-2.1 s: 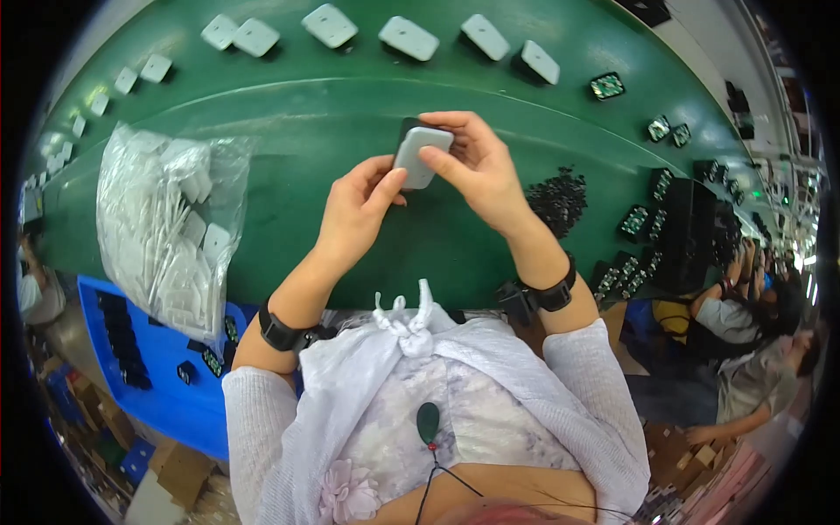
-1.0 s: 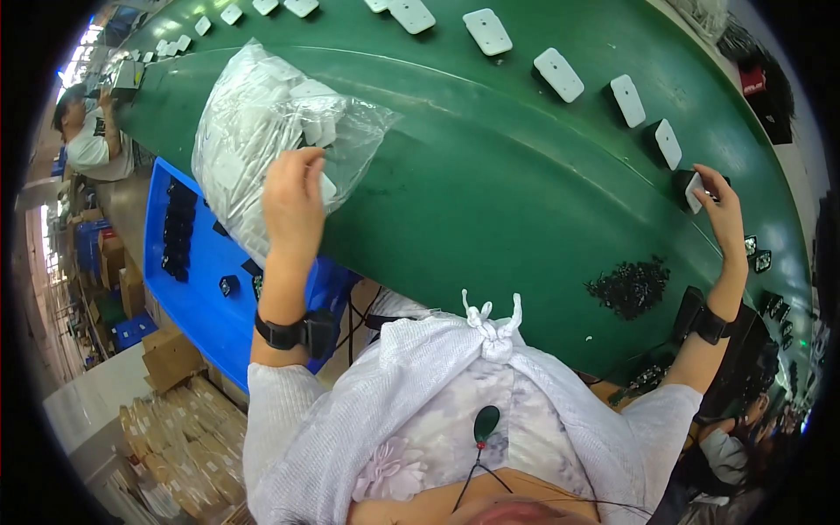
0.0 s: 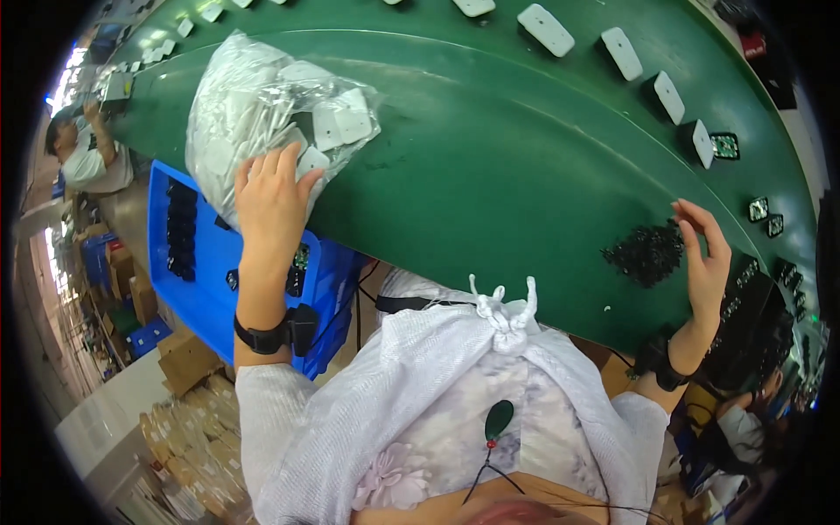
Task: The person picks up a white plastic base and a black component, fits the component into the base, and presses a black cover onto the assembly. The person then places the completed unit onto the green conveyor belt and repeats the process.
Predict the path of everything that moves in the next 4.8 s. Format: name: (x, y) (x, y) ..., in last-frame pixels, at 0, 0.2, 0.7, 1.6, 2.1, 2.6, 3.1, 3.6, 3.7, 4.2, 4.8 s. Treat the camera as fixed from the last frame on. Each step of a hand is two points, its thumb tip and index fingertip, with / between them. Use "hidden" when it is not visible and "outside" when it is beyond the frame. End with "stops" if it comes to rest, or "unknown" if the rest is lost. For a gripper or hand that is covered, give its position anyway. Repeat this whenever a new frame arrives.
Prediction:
clear plastic bag of white bases: (262, 121) (253, 126) (267, 131) (273, 152) (272, 137) (279, 137) (296, 120) stops
white plastic base: hidden hidden hidden hidden hidden hidden (436, 189) (553, 187) (557, 188) (569, 179) (567, 198)
left hand: (312, 166)/(300, 150) (280, 168)/(272, 173) (275, 134)/(251, 111) (274, 147)/(246, 154) (259, 148)/(241, 131) (246, 128)/(245, 119) (425, 194)/(437, 157) (545, 189)/(556, 168) (552, 190)/(562, 170) (560, 184)/(569, 166) (560, 194)/(575, 176)
right hand: (685, 222)/(681, 203) (675, 214)/(671, 194) (659, 208)/(654, 190) (288, 81)/(282, 73) (320, 51)/(324, 43) (353, 121)/(334, 88) (500, 160)/(507, 140) (669, 230)/(676, 225) (672, 228)/(678, 226) (632, 214)/(629, 203) (625, 199)/(629, 179)

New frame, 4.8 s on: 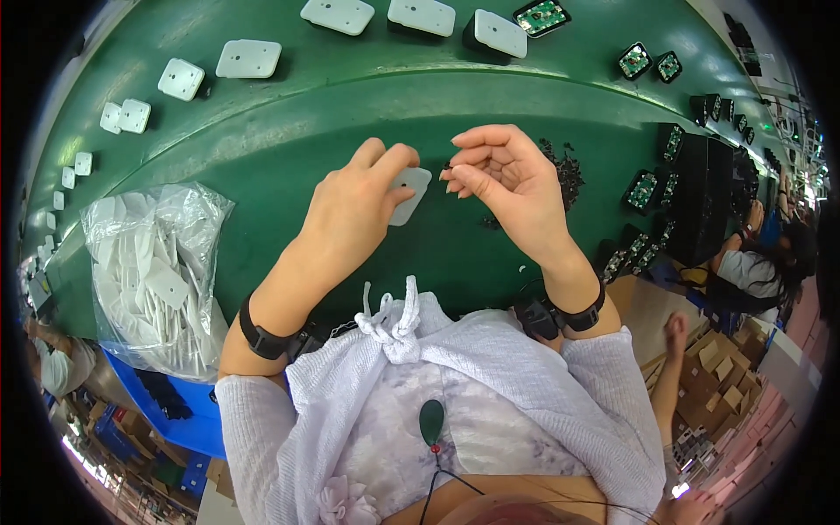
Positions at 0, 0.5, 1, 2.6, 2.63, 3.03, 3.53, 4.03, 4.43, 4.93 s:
white plastic base: (408, 194) (401, 212) (383, 161) (415, 191) (416, 188) (364, 153) (369, 150) (392, 164) stops
black cover with circuit board: (541, 17) hidden hidden hidden hidden (505, 14) (487, 77) (435, 110) (447, 123) (385, 171)
small black component: (448, 167) (407, 176) (403, 142) hidden hidden (358, 148) (364, 143) (396, 165) (390, 165) hidden
left hand: (400, 194)/(404, 167) (399, 182)/(406, 170) (363, 162)/(366, 148) (396, 199)/(401, 194) (395, 195)/(403, 191) (343, 128)/(349, 117) (390, 174)/(348, 114) (365, 185)/(373, 136) (364, 189)/(363, 141) (340, 201)/(363, 159)
right hand: (461, 169)/(457, 142) (425, 174)/(416, 147) (419, 144)/(425, 139) (407, 206)/(437, 192) (410, 203)/(437, 189) (517, 25)/outside (519, 70)/(509, 56) (473, 138)/(430, 120) (475, 142)/(453, 107) (417, 182)/(383, 153)

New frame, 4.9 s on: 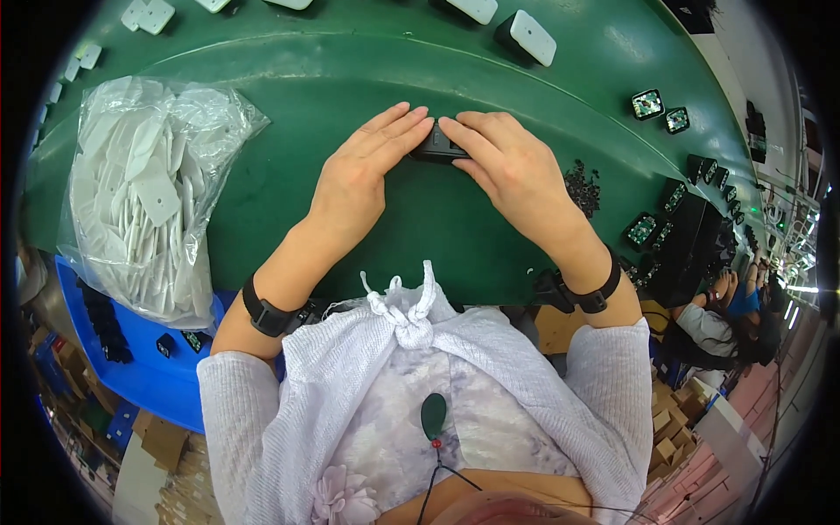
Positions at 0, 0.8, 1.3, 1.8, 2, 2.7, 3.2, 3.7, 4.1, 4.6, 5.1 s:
white plastic base: (450, 136) (459, 131) (477, 139) (599, 38) (581, 44) (563, 29) stops
white plastic base: hidden hidden hidden hidden hidden (359, 145) (457, 176) (453, 161) (458, 154) (455, 149) (452, 161)
black cover with circuit board: (440, 140) (443, 103) (455, 108) (582, 24) (558, 35) (547, 37) stops
small black component: hidden hidden hidden hidden hidden hidden hidden (466, 162) (458, 165) (450, 162) (447, 168)
left hand: (383, 156)/(426, 121) (435, 138)/(424, 126) (453, 158)/(447, 135) (151, 226)/(141, 189) (149, 207)/(140, 172) (333, 161)/(333, 123) (442, 177)/(457, 167) (451, 168)/(463, 159) (441, 166)/(454, 158) (439, 172)/(442, 151) (438, 173)/(436, 171)
right hand: (465, 161)/(449, 122) (475, 131)/(463, 78) (507, 118)/(515, 73) (592, 30)/(590, 16) (569, 29)/(563, 21) (591, 162)/(596, 157) (585, 150)/(589, 141) (472, 168)/(474, 148) (462, 177)/(466, 166) (466, 174)/(472, 169) (469, 175)/(483, 165)

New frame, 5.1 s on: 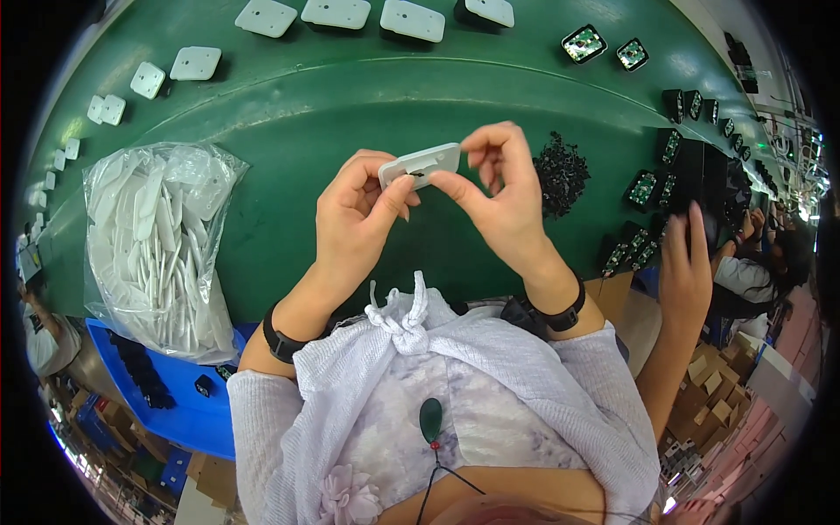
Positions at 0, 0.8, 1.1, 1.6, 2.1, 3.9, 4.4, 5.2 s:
white plastic base: (419, 165) (370, 146) (367, 141) (410, 146) hidden (543, 46) (508, 80) (513, 29)
black cover with circuit board: (583, 43) (579, 37) (548, 40) (464, 117) (412, 147) (522, 32) (478, 75) (493, 31)
small black component: (415, 173) (361, 141) (365, 136) (417, 145) hidden hidden hidden hidden
left hand: (407, 180)/(406, 178) (350, 113)/(358, 109) (370, 142)/(349, 102) (379, 168)/(396, 109) (356, 172)/(394, 131) (193, 200)/(179, 181) (199, 194)/(181, 180) (127, 266)/(114, 251)
right hand: (437, 175)/(449, 162) (577, 10)/(611, 7) (555, 25)/(568, 23) (482, 139)/(482, 99) (430, 166)/(414, 131) (548, 36)/(544, 9) (514, 63)/(491, 37) (503, 23)/(489, 8)

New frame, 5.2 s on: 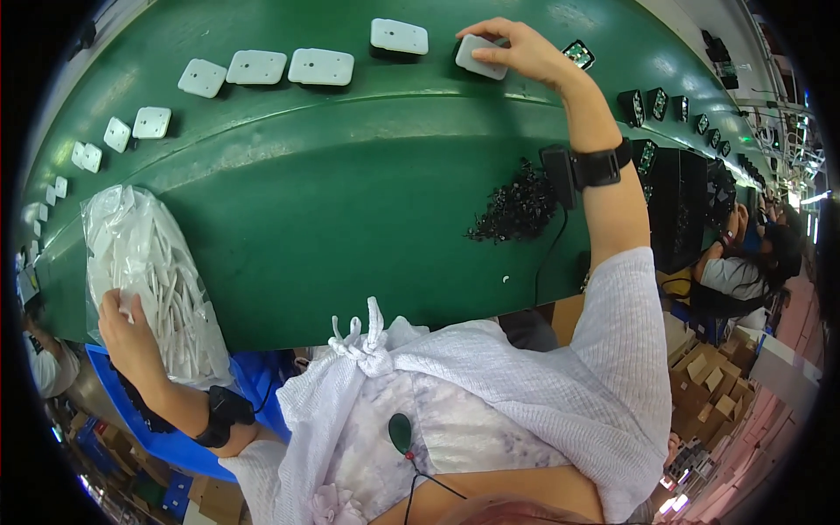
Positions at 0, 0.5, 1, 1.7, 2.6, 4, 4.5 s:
white plastic base: (482, 56) (464, 48) stops
white plastic base: hidden (136, 288) (386, 215) (399, 197) (393, 191) (354, 177) (392, 201)
black cover with circuit board: (577, 55) (577, 55) (577, 55) (577, 55) (577, 55) (500, 133) (395, 179)
small black component: hidden hidden hidden (405, 196) (387, 202) (348, 168) hidden
left hand: (128, 295)/(114, 281) (131, 308)/(107, 297) (371, 211)/(379, 198) (392, 207)/(402, 194) (386, 213)/(384, 205) (361, 204)/(342, 151) (345, 199)/(361, 155)
right hand: (472, 51)/(459, 37) (528, 86)/(529, 74) (524, 153)/(533, 148) (415, 198)/(414, 191) (397, 205)/(402, 202) (484, 147)/(498, 111) (422, 198)/(420, 156)

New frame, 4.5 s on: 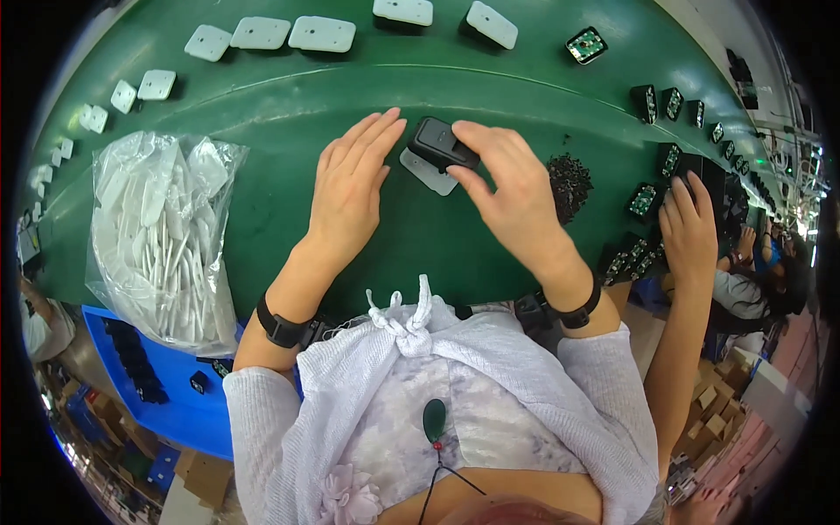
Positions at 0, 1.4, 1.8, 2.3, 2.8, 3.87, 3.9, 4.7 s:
white plastic base: (428, 172) (455, 164) (469, 145) (543, 62) (524, 48) stops
black cover with circuit board: (444, 143) (454, 145) (459, 111) (524, 63) (509, 57) stops
small black component: hidden hidden hidden hidden hidden (559, 132) (547, 132) (446, 182)
left hand: (376, 167)/(400, 122) (436, 161)/(444, 119) (460, 174)/(448, 150) (261, 227)/(247, 210) (157, 217)/(149, 205) (396, 185)/(411, 170) (399, 185)/(415, 170) (428, 188)/(441, 174)
right hand: (458, 172)/(462, 128) (477, 144)/(477, 110) (466, 145)/(478, 102) (547, 56)/(541, 38) (575, 67)/(573, 37) (551, 137)/(555, 129) (546, 137)/(548, 128) (456, 187)/(459, 174)

